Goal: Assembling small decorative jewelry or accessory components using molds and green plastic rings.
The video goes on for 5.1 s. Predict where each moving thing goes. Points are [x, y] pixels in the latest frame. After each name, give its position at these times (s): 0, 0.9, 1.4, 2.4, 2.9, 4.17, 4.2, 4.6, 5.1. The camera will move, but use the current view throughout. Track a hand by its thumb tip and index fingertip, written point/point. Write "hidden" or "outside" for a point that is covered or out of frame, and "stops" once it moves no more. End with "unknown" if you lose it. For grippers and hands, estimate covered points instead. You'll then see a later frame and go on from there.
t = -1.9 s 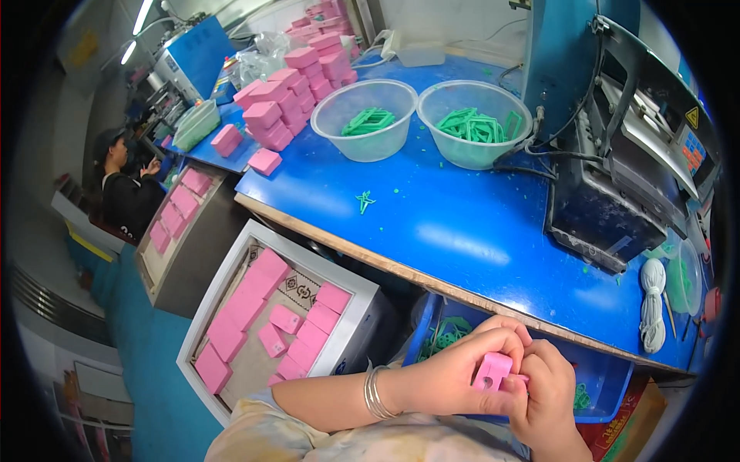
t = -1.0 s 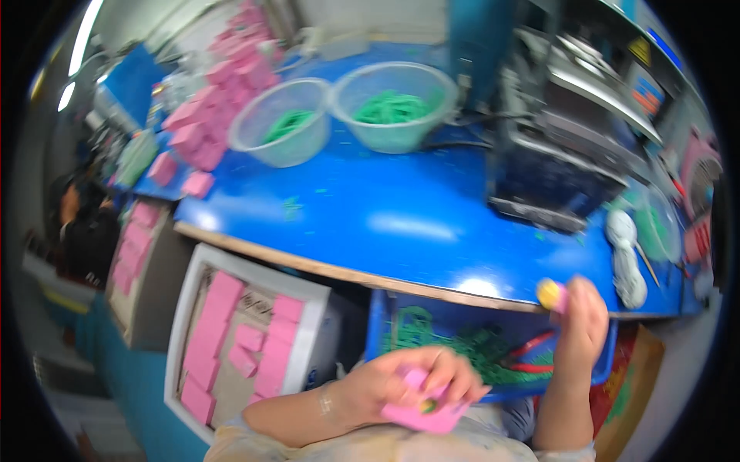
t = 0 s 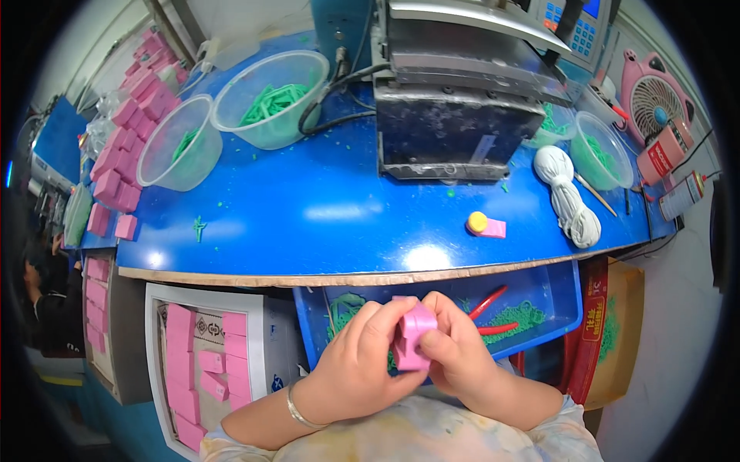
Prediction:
pink silicone mold: [413, 334] [426, 329] [357, 333] [358, 333] [397, 371] [388, 376] [386, 377] [392, 381] [398, 383]
green plastic ring: hidden [410, 332] [362, 335] hidden hidden [376, 350] [375, 351] [380, 354] [385, 358]
red-handled cutters: [487, 318] [487, 318] [487, 318] [487, 318] [487, 318] [482, 323] [483, 323] [460, 341] [444, 354]
left hand: [422, 368]/[406, 295] [412, 362]/[386, 296] [285, 284]/[360, 286] [315, 328]/[341, 271] [403, 360]/[407, 329] [379, 356]/[372, 353] [379, 357]/[370, 355] [387, 361]/[366, 358] [390, 365]/[373, 363]
right hand: [427, 335]/[421, 325] [494, 309]/[419, 293] [380, 376]/[397, 304] [375, 382]/[367, 364] [408, 342]/[407, 336] [485, 342]/[492, 334] [486, 342]/[492, 335] [457, 355]/[472, 352] [436, 373]/[451, 364]

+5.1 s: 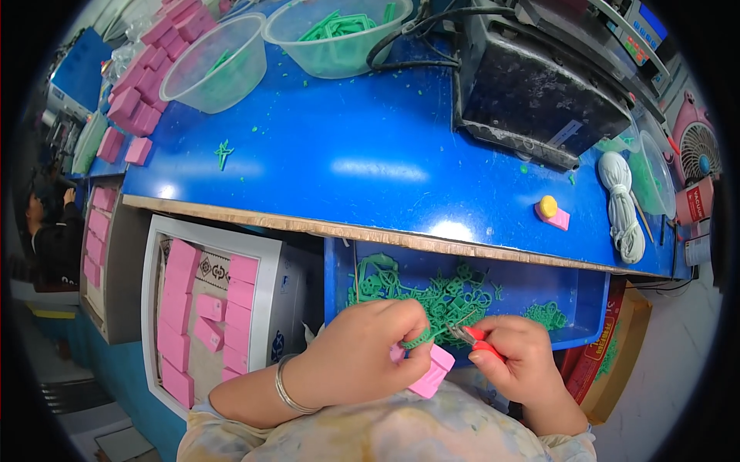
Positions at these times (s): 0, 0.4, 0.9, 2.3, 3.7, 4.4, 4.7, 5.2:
pink silicone mold: [427, 368] [433, 367] [422, 378] [345, 370] hidden [390, 413] [443, 355] [445, 353]
green plastic ring: [417, 337] [429, 340] [524, 307] [513, 290] [566, 298] [526, 294] [491, 313] [479, 322]
red-handled cutters: [478, 342] [478, 302] [483, 307] stops
left hand: [420, 346]/[404, 342] [430, 345]/[422, 335] [436, 328]/[464, 297] [399, 301]/[392, 324] outside [424, 382]/[422, 384] [471, 341]/[492, 262] [479, 360]/[495, 299]
right hand: [464, 361]/[479, 353] [481, 315]/[499, 310] [547, 308]/[532, 327] [533, 296]/[519, 314] [568, 311]/[542, 302] [537, 314]/[530, 307] [508, 326]/[504, 330] [499, 337]/[499, 342]

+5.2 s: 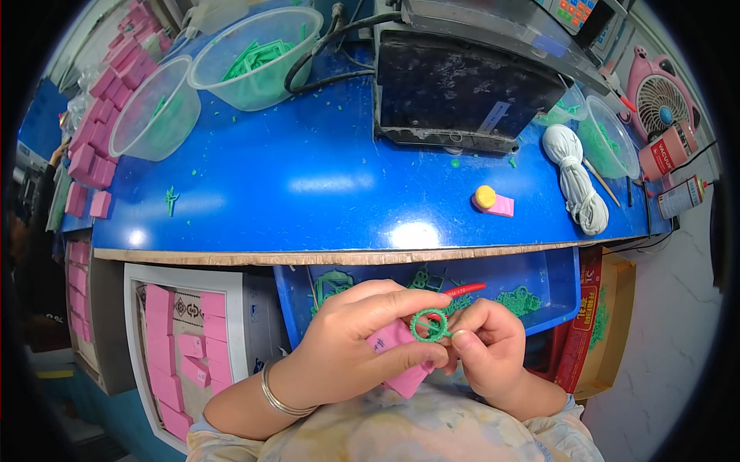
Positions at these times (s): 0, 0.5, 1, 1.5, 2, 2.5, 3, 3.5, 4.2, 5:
pink silicone mold: [401, 359] [382, 363] [282, 273] [272, 199] stops
green plastic ring: [429, 325] [526, 258] hidden hidden hidden hidden hidden hidden hidden hidden
pink thermos bottle: [666, 151] [666, 151] [666, 151] [666, 151] [660, 153] hidden [400, 336] [400, 359] [428, 346] [373, 359]
pink thermos lid: [684, 135] [684, 135] [684, 135] [684, 135] [682, 134] hidden [491, 379] [445, 428] [473, 390] [438, 416]
left hand: [436, 362]/[439, 300] [355, 324]/[364, 285] [262, 306]/[260, 224] [265, 210]/[234, 163] [265, 214]/[226, 174] [379, 342]/[283, 271] [444, 380]/[420, 305] [415, 400]/[397, 341] [419, 429]/[438, 353] [352, 406]/[349, 331]
right hand: [454, 336]/[455, 340] [524, 286]/[540, 277] [631, 151]/[642, 146] unknown

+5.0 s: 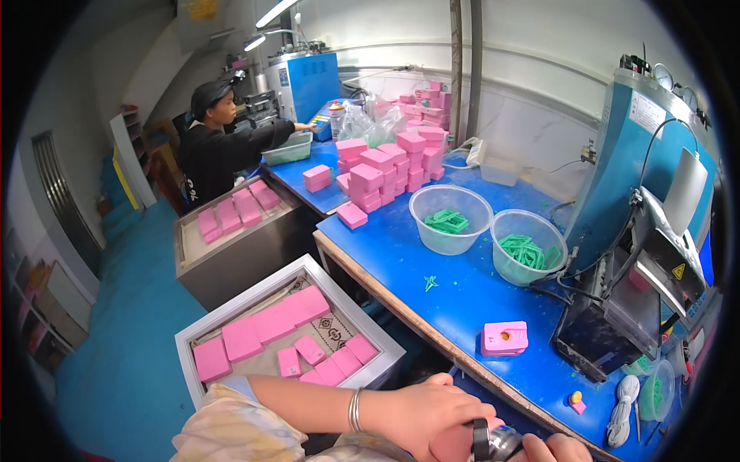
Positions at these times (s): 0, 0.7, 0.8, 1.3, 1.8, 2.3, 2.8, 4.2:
pink thermos bottle: [472, 444] [473, 379] [474, 368] [544, 291] [568, 290] [581, 283] [602, 278] [616, 280]
left hand: [445, 459]/[496, 414] [454, 381]/[488, 349] [461, 392]/[495, 368] unknown
right hand: outside [500, 451]/[513, 423] [487, 457]/[498, 431] [487, 452]/[512, 419] [487, 451]/[513, 417] [488, 450]/[520, 415] [487, 451]/[526, 415] [486, 450]/[526, 415]

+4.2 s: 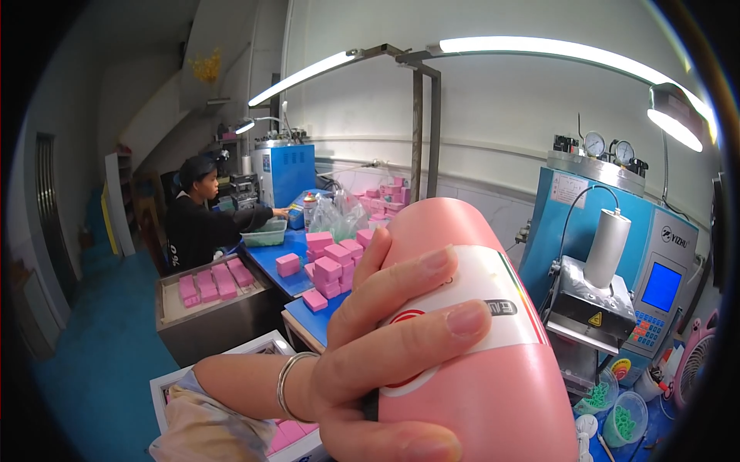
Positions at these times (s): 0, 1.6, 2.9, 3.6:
pink thermos bottle: [469, 337] hidden [427, 313] outside

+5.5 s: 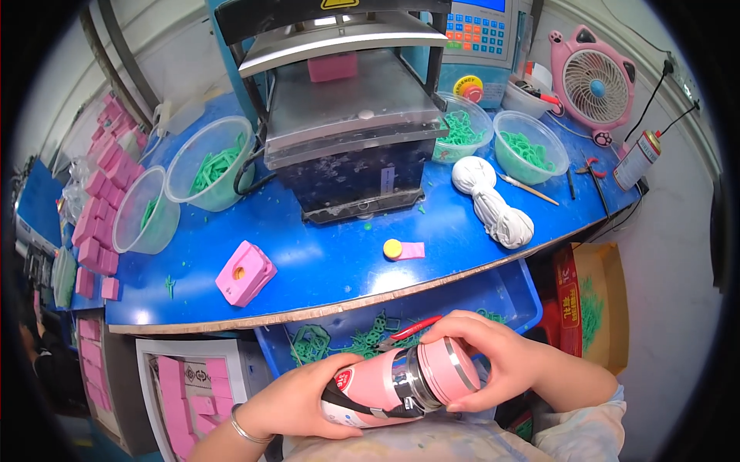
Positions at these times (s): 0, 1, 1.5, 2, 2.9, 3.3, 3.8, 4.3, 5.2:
pink silicone mold: [245, 274] [245, 274] [245, 274] [245, 274] [245, 274] [245, 274] [245, 274] [245, 274] [317, 389]
pink mold insert with yellow plug: [402, 249] [402, 249] [402, 249] [402, 249] [402, 249] [402, 249] [402, 249] [402, 249] [352, 335]
pink thermos bottle: [382, 388] [381, 373] [373, 370] [366, 361] [453, 325] [656, 85] [608, 121] [594, 118] [564, 134]
pink thermos lid: [450, 370] [439, 363] [430, 365] [425, 353] [563, 284] hidden [626, 95] [608, 92] [588, 89]
left hand: [360, 436]/[364, 360] [362, 411]/[350, 348] [346, 403]/[343, 342] [345, 395]/[334, 336] [410, 370]/[377, 310] [325, 361]/[283, 322] [307, 355]/[283, 319] [262, 311]/[208, 270] [320, 369]/[319, 343]
right hand: [450, 408]/[426, 339] [456, 387]/[431, 315] [444, 367]/[432, 308] [441, 370]/[439, 307] [463, 382]/[489, 234] unknown

